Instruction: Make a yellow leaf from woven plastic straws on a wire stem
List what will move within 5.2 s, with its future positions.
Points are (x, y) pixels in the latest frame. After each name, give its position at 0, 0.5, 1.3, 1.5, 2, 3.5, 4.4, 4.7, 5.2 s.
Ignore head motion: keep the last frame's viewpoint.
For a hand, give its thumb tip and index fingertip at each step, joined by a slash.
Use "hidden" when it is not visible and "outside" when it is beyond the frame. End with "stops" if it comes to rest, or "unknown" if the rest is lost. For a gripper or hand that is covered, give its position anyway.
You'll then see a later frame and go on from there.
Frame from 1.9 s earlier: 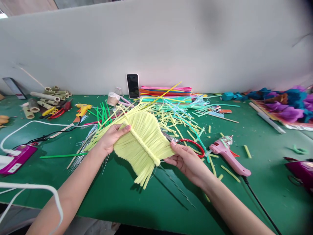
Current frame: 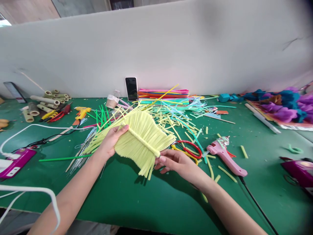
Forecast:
yellow woven leaf on wire stem: (142, 141) (132, 123) (137, 184) stops
left hand: (129, 127)/(129, 130) (116, 120)/(117, 116) (151, 177)/(155, 159) (152, 173)/(153, 156) (153, 183)/(154, 158) (153, 186)/(153, 158) (154, 185)/(152, 167) (154, 185)/(153, 165) (151, 175)/(150, 158)
right hand: (161, 156)/(156, 161) (163, 144)/(161, 145) (160, 154)/(161, 160) (158, 159)/(164, 161) (162, 154)/(163, 156) (165, 158)/(163, 154) (163, 156)/(163, 158) (163, 155)/(163, 157) (162, 163)/(164, 163)

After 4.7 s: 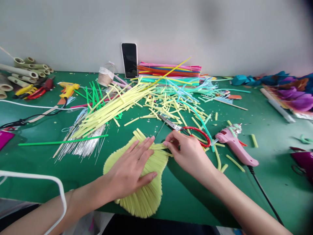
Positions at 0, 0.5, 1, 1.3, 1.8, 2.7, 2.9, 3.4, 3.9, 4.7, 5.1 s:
yellow woven leaf on wire stem: (137, 173) (138, 174) (164, 137) (162, 87) (195, 95) (181, 109) (178, 110) (173, 113) (171, 115) (168, 118) (165, 118)
left hand: (156, 174)/(155, 153) (153, 165)/(153, 145) (165, 120)/(155, 115) (148, 105)/(154, 118) (143, 114)/(137, 101) (165, 137)/(170, 125) (165, 137)/(169, 125) (165, 140)/(168, 127) (171, 149)/(172, 139) (168, 151)/(169, 138) (166, 147)/(165, 135)
right hand: (167, 142)/(168, 145) (166, 151)/(168, 151) (189, 108)/(187, 105) (236, 118)/(232, 107) (187, 122)/(185, 129) (170, 132)/(171, 114) (170, 132)/(167, 117) (171, 137)/(166, 121) (172, 137)/(162, 133) (170, 138)/(164, 138) (169, 149)/(165, 144)

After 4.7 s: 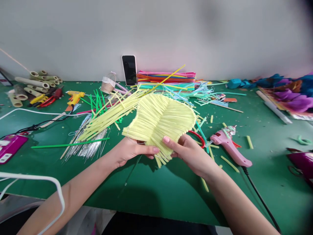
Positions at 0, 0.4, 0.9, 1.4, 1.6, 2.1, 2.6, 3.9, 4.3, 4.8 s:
yellow woven leaf on wire stem: (161, 121) (158, 121) (155, 117) (152, 112) (155, 106) (154, 104) (157, 104) (148, 106) (144, 109) (145, 106)
left hand: (160, 151)/(163, 139) (159, 147)/(159, 137) (154, 137)/(153, 133) (153, 134)/(151, 132) (153, 136)/(151, 132) (153, 135)/(150, 133) (152, 140)/(149, 135) (152, 133)/(150, 129) (150, 131)/(149, 127) (150, 131)/(148, 126)
right hand: (162, 139)/(158, 139) (161, 149)/(160, 145) (158, 150)/(161, 158) (156, 146)/(164, 154) (156, 145)/(164, 153) (156, 146)/(160, 150) (158, 143)/(159, 150) (163, 138)/(162, 142) (173, 134)/(161, 140) (165, 141)/(161, 142)

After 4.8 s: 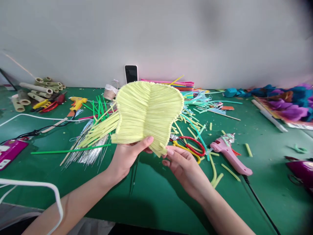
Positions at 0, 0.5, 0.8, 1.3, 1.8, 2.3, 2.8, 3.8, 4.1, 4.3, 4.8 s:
yellow woven leaf on wire stem: (148, 114) (152, 115) (152, 120) (150, 117) (146, 118) (148, 119) (148, 114) (144, 117) (143, 117) (142, 119) (144, 120)
left hand: (152, 138)/(150, 134) (156, 144)/(155, 136) (156, 142)/(154, 137) (155, 142)/(153, 138) (152, 138)/(150, 134) (152, 139)/(151, 136) (156, 144)/(154, 147) (155, 142)/(155, 137) (153, 139)/(151, 135) (151, 138)/(148, 133) (156, 144)/(154, 134)
right hand: (167, 149)/(162, 149) (167, 154)/(166, 156) (165, 153)/(164, 156) (170, 147)/(161, 154) (168, 149)/(162, 154) (165, 154)/(162, 155) (161, 152)/(163, 154) (165, 150)/(165, 150) (167, 149)/(163, 148) (168, 151)/(161, 148) (165, 152)/(167, 159)

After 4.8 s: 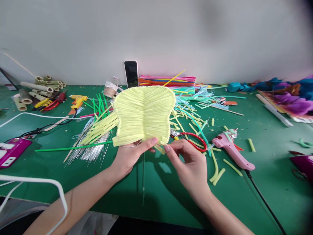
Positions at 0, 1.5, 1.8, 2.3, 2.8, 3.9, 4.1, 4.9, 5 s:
yellow woven leaf on wire stem: (144, 116) (148, 116) (147, 116) (144, 112) (143, 112) (144, 110) (140, 110) (143, 119) (143, 118)
left hand: (157, 140)/(155, 130) (155, 137)/(154, 134) (155, 137)/(155, 136) (153, 136)/(152, 134) (154, 136)/(153, 135) (154, 139)/(151, 142) (152, 141)/(151, 143) (156, 137)/(156, 138) (156, 137)/(156, 137)
right hand: (167, 148)/(168, 155) (162, 150)/(164, 153) (165, 147)/(165, 150) (166, 148)/(163, 152) (162, 151)/(162, 150) (158, 146)/(160, 156) (158, 145)/(160, 154) (170, 147)/(169, 147) (171, 147)/(170, 147)

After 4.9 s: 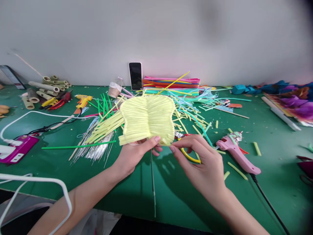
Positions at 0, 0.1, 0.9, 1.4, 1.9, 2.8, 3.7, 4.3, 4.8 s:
yellow woven leaf on wire stem: (148, 119) (148, 119) (144, 116) (145, 117) (156, 127) (154, 159) (153, 164) stops
left hand: (161, 137)/(160, 139) (161, 138)/(160, 138) (159, 137)/(160, 139) (160, 138)/(162, 139) (155, 129)/(162, 146) (164, 137)/(159, 133) (166, 140)/(162, 136) (165, 136)/(164, 128) (159, 129)/(156, 128)
right hand: (175, 148)/(174, 148) (176, 148)/(175, 148) (175, 150)/(172, 148) (174, 143)/(177, 139) (177, 142)/(167, 140) (184, 124)/(188, 130) (176, 134)/(173, 137) (179, 136)/(179, 144) (177, 135)/(174, 143)

